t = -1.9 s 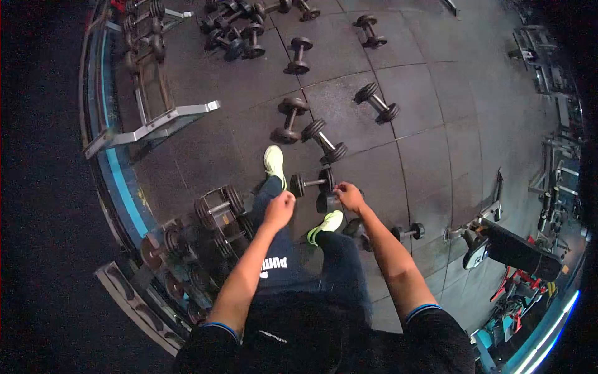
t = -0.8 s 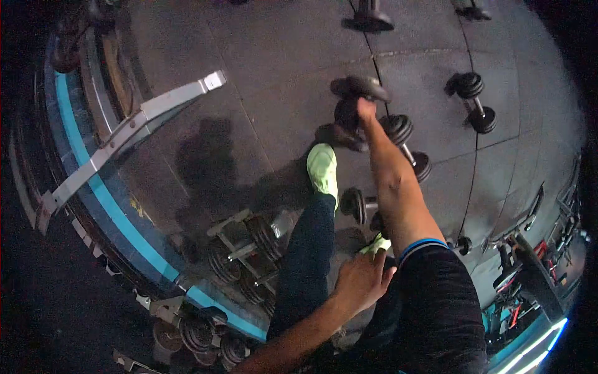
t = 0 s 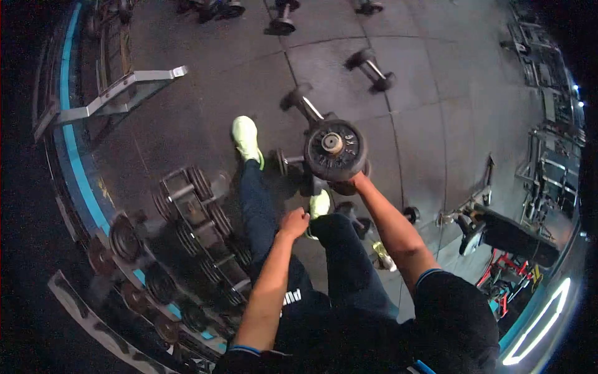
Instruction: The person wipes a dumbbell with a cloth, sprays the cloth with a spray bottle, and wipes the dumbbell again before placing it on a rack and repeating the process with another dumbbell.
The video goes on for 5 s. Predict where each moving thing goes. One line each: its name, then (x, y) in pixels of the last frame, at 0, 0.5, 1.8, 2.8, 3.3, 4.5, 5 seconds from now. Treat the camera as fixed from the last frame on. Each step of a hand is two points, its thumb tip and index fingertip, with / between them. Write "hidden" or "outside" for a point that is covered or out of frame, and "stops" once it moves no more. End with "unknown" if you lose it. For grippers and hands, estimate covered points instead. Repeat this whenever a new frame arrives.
dark round-plate dumbbell: (337, 161) (396, 290) (356, 283) (348, 278) stops
clear spray bottle with white top and yellow liquid: (384, 256) (384, 256) (384, 256) (384, 256) (384, 256) (380, 289) (368, 292)
left hand: (307, 214)/(302, 216) (276, 306)/(273, 305) (360, 341)/(356, 340) (355, 331)/(350, 330) (360, 328)/(354, 327) (352, 295)/(349, 292) (355, 303)/(353, 300)
right hand: (329, 152)/(325, 143) (391, 271)/(392, 264) (351, 275)/(353, 273) (348, 272)/(351, 266) (386, 271)/(396, 262) (380, 292)/(382, 290) (365, 296)/(365, 293)

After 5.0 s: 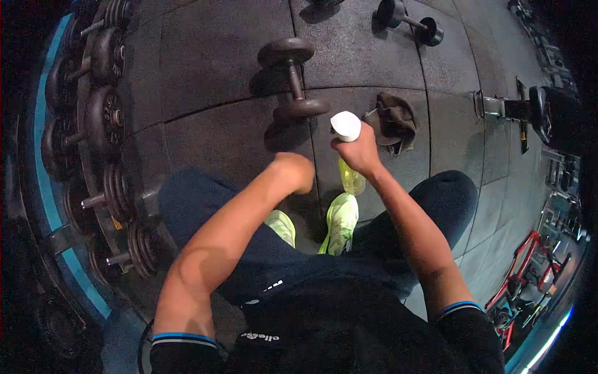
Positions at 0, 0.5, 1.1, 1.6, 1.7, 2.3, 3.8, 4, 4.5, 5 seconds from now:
clear spray bottle with white top and yellow liquid: (349, 154) (356, 155) (355, 127) (361, 129) (361, 129) (368, 139) (385, 100) (404, 54) (399, 39) (399, 39)
left hand: (299, 183)/(295, 179) (307, 210)/(306, 205) (312, 200)/(313, 192) (312, 197)/(315, 187) (313, 196)/(315, 186) (313, 195)/(316, 185) (319, 182)/(320, 173) stops
right hand: (335, 140)/(336, 130) (346, 134)/(353, 121) (350, 99)/(357, 92) (348, 104)/(357, 92) (352, 103)/(356, 98) (354, 113)/(360, 107) (388, 74)/(395, 64) (406, 32)/(422, 29) (409, 25)/(419, 22) (404, 34)/(425, 29)

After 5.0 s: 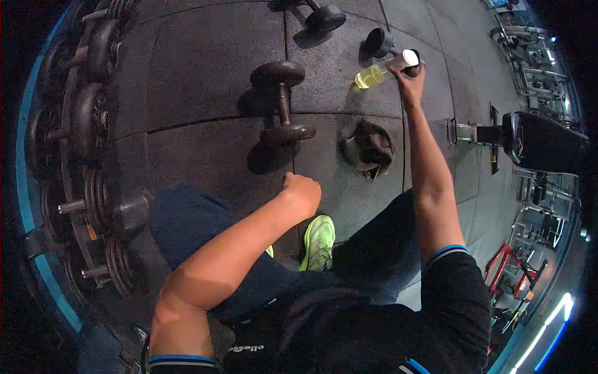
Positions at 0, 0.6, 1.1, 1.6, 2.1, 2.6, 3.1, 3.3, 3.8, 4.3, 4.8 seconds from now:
dark olive-grey cloth: (369, 149) (351, 124) (351, 135) (324, 181) (292, 141) (287, 123) (300, 132) (307, 127) (303, 121) (312, 101) (305, 123)
left hand: (306, 203)/(307, 194) (325, 150)/(319, 116) (321, 121)/(324, 109) (336, 179)/(361, 156) (273, 149)/(274, 129) (275, 87)/(265, 85) (290, 100)/(279, 101) (294, 96)/(283, 98) (289, 99)/(277, 102) (288, 98)/(276, 97) (292, 97)/(279, 95)
right hand: (392, 68)/(412, 63) (355, 120)/(363, 108) (354, 117)/(354, 101) (340, 162)/(319, 123) (310, 127)/(315, 102) (276, 137)/(287, 123) (285, 120)/(293, 113) (299, 117)/(307, 110) (307, 113)/(308, 113) (280, 125)/(297, 115) (303, 112)/(299, 122)

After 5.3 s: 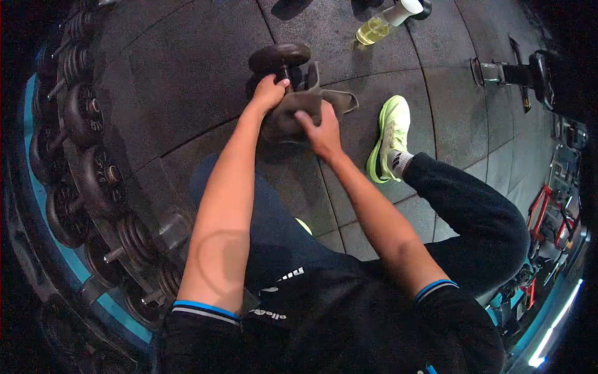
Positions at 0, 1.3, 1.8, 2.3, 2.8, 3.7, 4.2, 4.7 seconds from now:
dark round-plate dumbbell: (287, 85) (291, 87) (286, 88) (276, 91) (261, 98) (251, 95) (254, 96) (256, 99)
dark olive-grey cloth: (304, 111) (383, 91) (314, 93) (316, 96) (307, 113) (284, 111) (286, 84) (282, 96)
left hand: (287, 80)/(274, 77) (300, 75)/(296, 85) (294, 80)/(298, 85) (292, 78)/(291, 87) (269, 83)/(267, 98) (261, 89)/(248, 93) (263, 88)/(260, 89) (270, 91)/(256, 95)
right hand: (297, 115)/(312, 99) (412, 81)/(399, 82) (325, 96)/(322, 103) (329, 98)/(320, 107) (304, 133)/(307, 134) (284, 126)/(286, 123) (271, 72)/(273, 84) (276, 97)/(275, 99)

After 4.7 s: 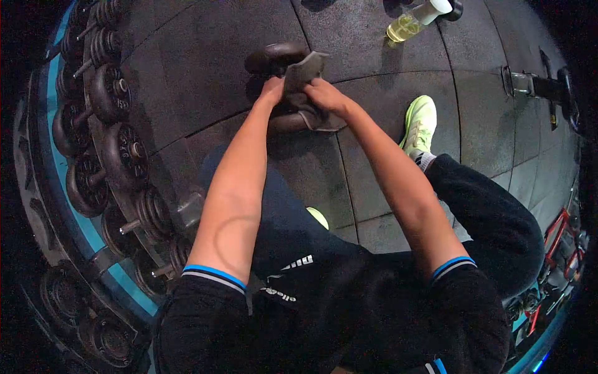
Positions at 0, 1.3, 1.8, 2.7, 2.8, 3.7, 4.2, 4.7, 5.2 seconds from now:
dark round-plate dumbbell: (283, 88) (271, 88) (271, 89) (283, 89) (289, 87) (280, 82) (289, 85) stops
dark olive-grey cloth: (307, 86) (267, 97) (304, 89) (304, 39) (320, 40) (382, 6) (266, 43) (276, 53) (287, 59)
left hand: (297, 81)/(283, 83) (293, 122)/(289, 122) (281, 121)/(281, 117) (284, 120)/(285, 116) (292, 122)/(288, 117) (284, 97)/(264, 81) (299, 93)/(294, 84) (294, 98)/(294, 94) (296, 95)/(295, 91)
right hand: (302, 87)/(301, 89) (264, 90)/(266, 97) (305, 87)/(304, 79) (314, 61)/(308, 45) (325, 65)/(322, 53) (445, 19)/(442, 14) (278, 67)/(277, 47) (236, 71)/(242, 68) (312, 61)/(302, 39)

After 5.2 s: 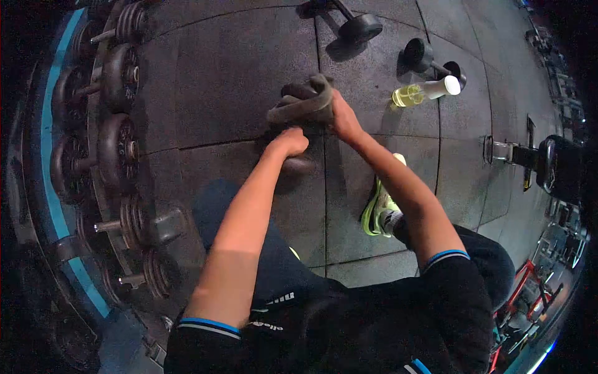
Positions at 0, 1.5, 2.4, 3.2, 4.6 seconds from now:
dark round-plate dumbbell: (297, 131) (296, 130) (289, 128) (291, 135) (284, 96)
dark olive-grey cloth: (304, 105) (337, 121) (327, 125) (331, 124) (318, 105)
left hand: (300, 140)/(297, 134) (310, 133)/(309, 123) (300, 126)/(299, 122) (299, 133)/(300, 131) (303, 94)/(297, 87)
right hand: (325, 114)/(323, 90) (338, 117)/(326, 94) (317, 110)/(316, 88) (321, 130)/(322, 107) (322, 109)/(324, 87)

